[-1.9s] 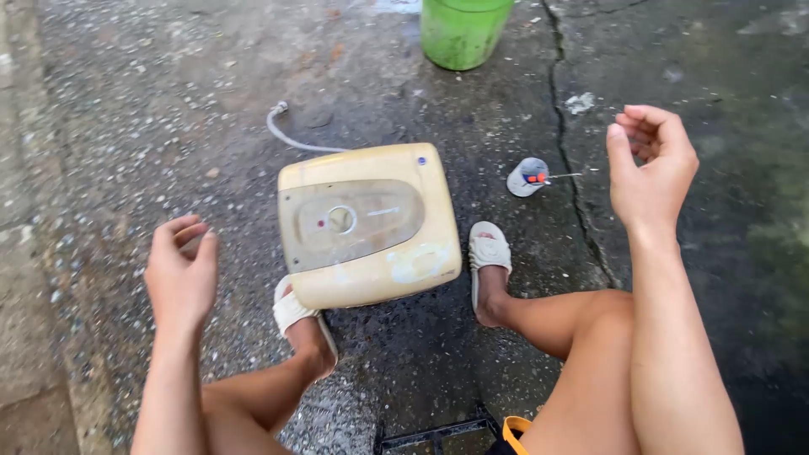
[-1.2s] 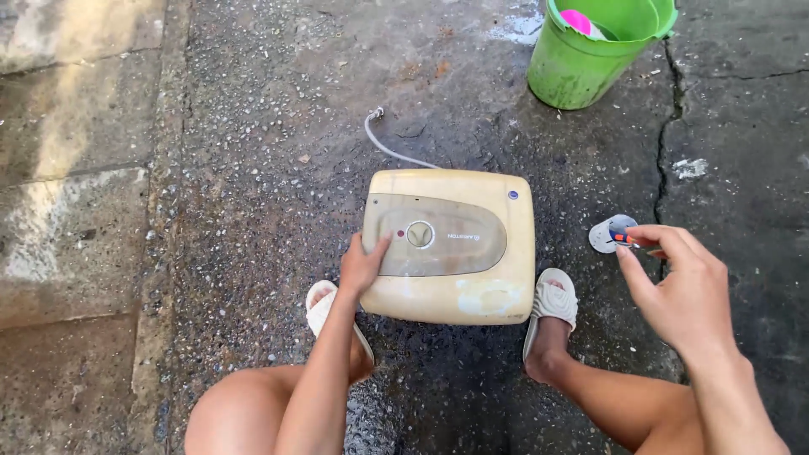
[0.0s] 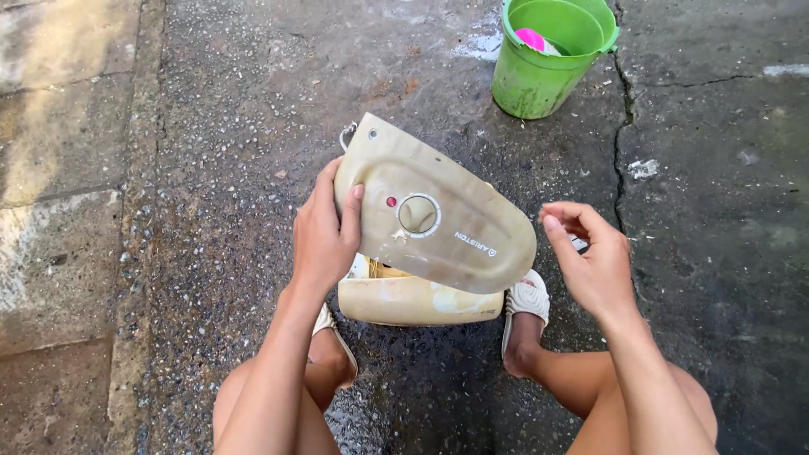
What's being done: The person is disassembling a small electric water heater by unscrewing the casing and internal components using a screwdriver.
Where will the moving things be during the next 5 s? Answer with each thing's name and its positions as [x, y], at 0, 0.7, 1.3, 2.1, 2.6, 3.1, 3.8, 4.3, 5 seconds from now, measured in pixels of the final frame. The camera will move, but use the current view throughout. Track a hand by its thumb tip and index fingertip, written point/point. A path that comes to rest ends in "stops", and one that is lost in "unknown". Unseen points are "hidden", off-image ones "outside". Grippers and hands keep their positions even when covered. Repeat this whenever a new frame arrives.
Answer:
beige heater cover panel with dial and grey inside: [430, 217] [446, 195] [460, 198] [454, 200] [463, 213] [466, 219] [463, 222] [464, 228] [463, 217]
left hand: [359, 187]/[343, 157] [430, 210]/[419, 179] [437, 209]/[427, 185] [431, 205]/[422, 184] [451, 217]/[434, 191] [456, 219]/[438, 193] [455, 209]/[435, 191] [452, 214]/[439, 195] [455, 202]/[446, 200]
right hand: [548, 224]/[545, 210] [480, 232]/[478, 240] [469, 226]/[466, 208] [481, 224]/[484, 208] [468, 222]/[508, 177] [468, 226]/[506, 187] [478, 228]/[497, 187] [481, 235]/[487, 211] [476, 214]/[482, 217]

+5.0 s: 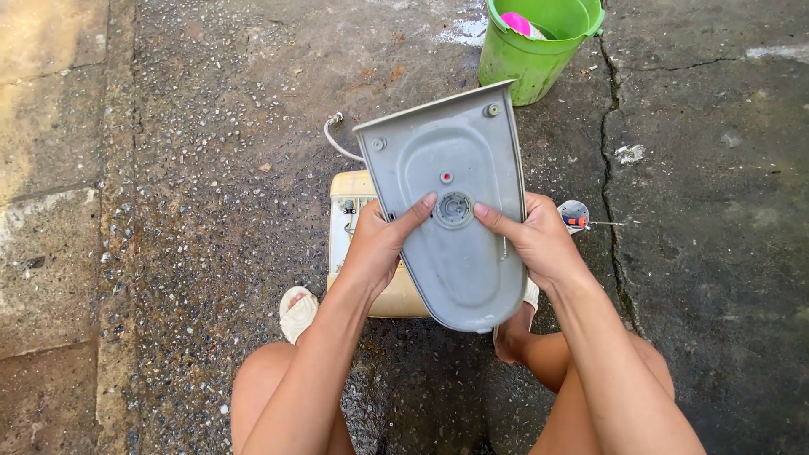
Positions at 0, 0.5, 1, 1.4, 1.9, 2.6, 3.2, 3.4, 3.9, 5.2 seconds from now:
beige heater cover panel with dial and grey inside: [451, 209] [453, 204] [443, 173] [432, 161] [435, 168] [487, 161] [621, 286] [589, 300] [582, 310] [581, 300]
left hand: [443, 193]/[434, 191] [455, 199]/[441, 202] [360, 184]/[412, 167] [384, 205]/[432, 179] [423, 194]/[423, 172] [428, 182]/[428, 179] [440, 205]/[438, 198] [446, 204]/[448, 198] [435, 196]/[439, 191] [419, 193]/[408, 158]
right hand: [465, 205]/[471, 207] [463, 199]/[469, 204] [433, 234]/[445, 186] [433, 243]/[464, 180] [443, 221]/[460, 182] [558, 218]/[566, 194] [632, 337]/[625, 316] [607, 341]/[593, 318] [553, 366]/[579, 330] [612, 233]/[639, 239]

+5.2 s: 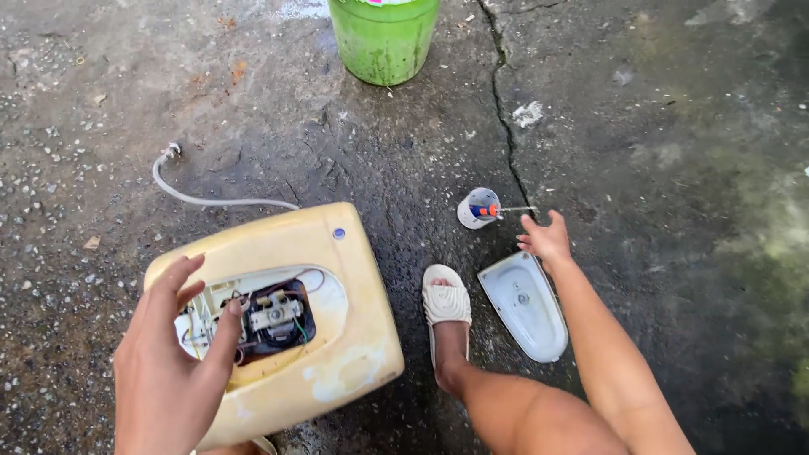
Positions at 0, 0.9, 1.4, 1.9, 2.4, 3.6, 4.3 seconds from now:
orange and blue screwdriver: [494, 210] [292, 341] [88, 384] [11, 418] [67, 349] [275, 309] [214, 347]
left hand: [231, 310]/[201, 258] [261, 408]/[233, 289] outside [45, 407]/outside outside [221, 370]/[249, 348] [164, 391]/[128, 345]
right hand: [525, 216]/[552, 212] [404, 239]/[408, 231] [253, 373]/[250, 348] [289, 330]/[262, 313] [272, 289]/[236, 296] [498, 193]/[374, 117] [431, 177]/[356, 147]

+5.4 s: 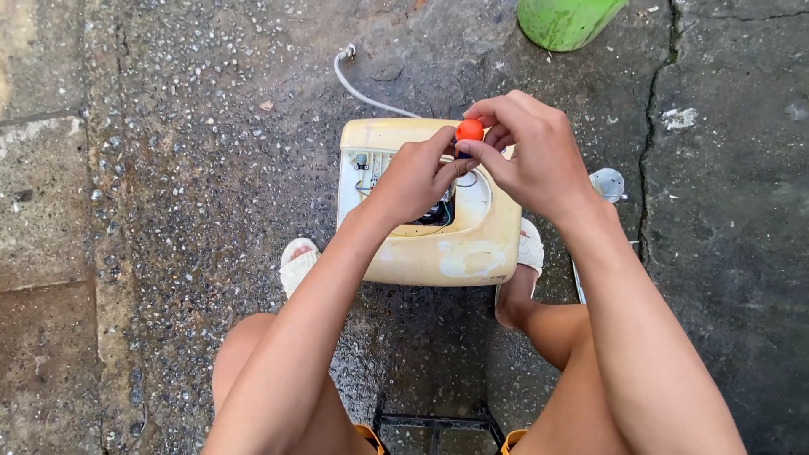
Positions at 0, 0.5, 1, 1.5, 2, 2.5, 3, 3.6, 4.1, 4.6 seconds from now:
orange and blue screwdriver: [468, 142] [464, 145] [464, 148] [466, 149] [465, 152] [457, 160] [454, 163] [449, 171] stops
left hand: [469, 165]/[464, 150] [464, 165]/[456, 157] [462, 169]/[459, 154] [465, 170]/[464, 152] [464, 172]/[465, 150] [454, 180]/[454, 173] [456, 184]/[454, 170] [460, 184]/[446, 178] [459, 189]/[456, 163] [464, 186]/[458, 167]
right hand: [470, 141]/[467, 115] [467, 147]/[467, 126] [461, 152]/[470, 129] [464, 152]/[474, 131] [463, 157]/[475, 136] [440, 154]/[476, 161] [453, 163]/[470, 160] [452, 174]/[465, 162] [464, 177]/[444, 197] [455, 153]/[479, 151]

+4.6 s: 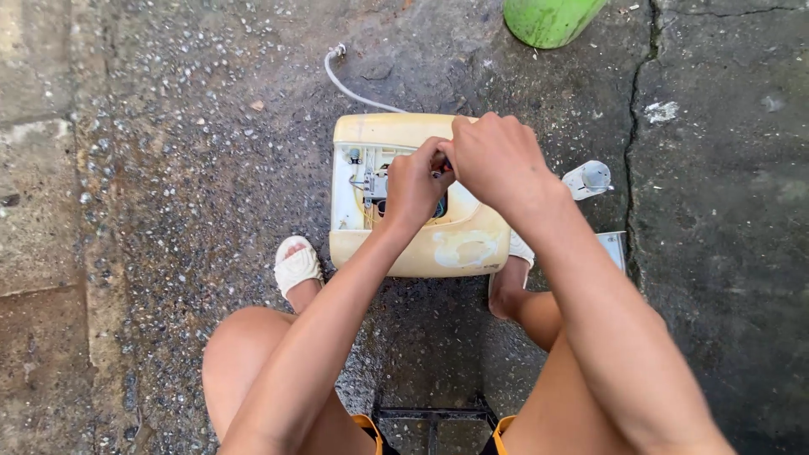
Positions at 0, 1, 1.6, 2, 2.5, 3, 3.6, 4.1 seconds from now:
right hand: [448, 141]/[471, 140] [447, 156]/[465, 148] [451, 153]/[470, 141] [459, 160]/[448, 164] [452, 164]/[449, 156] [453, 155]/[459, 139] [461, 157]/[456, 145] [466, 161]/[439, 141]

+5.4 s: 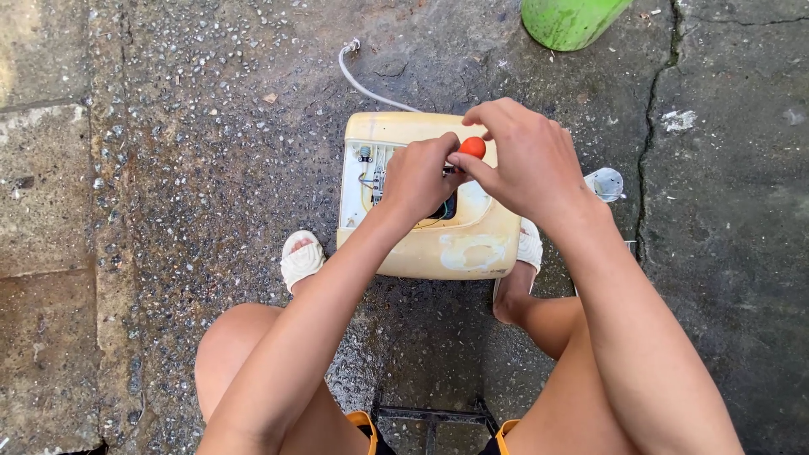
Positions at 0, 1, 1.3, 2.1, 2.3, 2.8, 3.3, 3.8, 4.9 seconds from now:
orange and blue screwdriver: [466, 154] [461, 156] [464, 150] [416, 126] [408, 122] [407, 122] [409, 128] [432, 160] [427, 175]
left hand: [461, 180]/[453, 161] [461, 180]/[462, 152] [463, 173]/[459, 158] [424, 143]/[412, 131] [420, 139]/[406, 126] [418, 139]/[404, 126] [418, 147]/[408, 138] [434, 191]/[424, 179] [422, 205]/[415, 195]
right hand: [467, 159]/[467, 126] [468, 160]/[461, 145] [464, 155]/[460, 120] [465, 185]/[463, 181] [459, 197]/[455, 190] [457, 197]/[455, 193] [458, 195]/[455, 194] [476, 188]/[476, 192] [462, 202]/[458, 196]

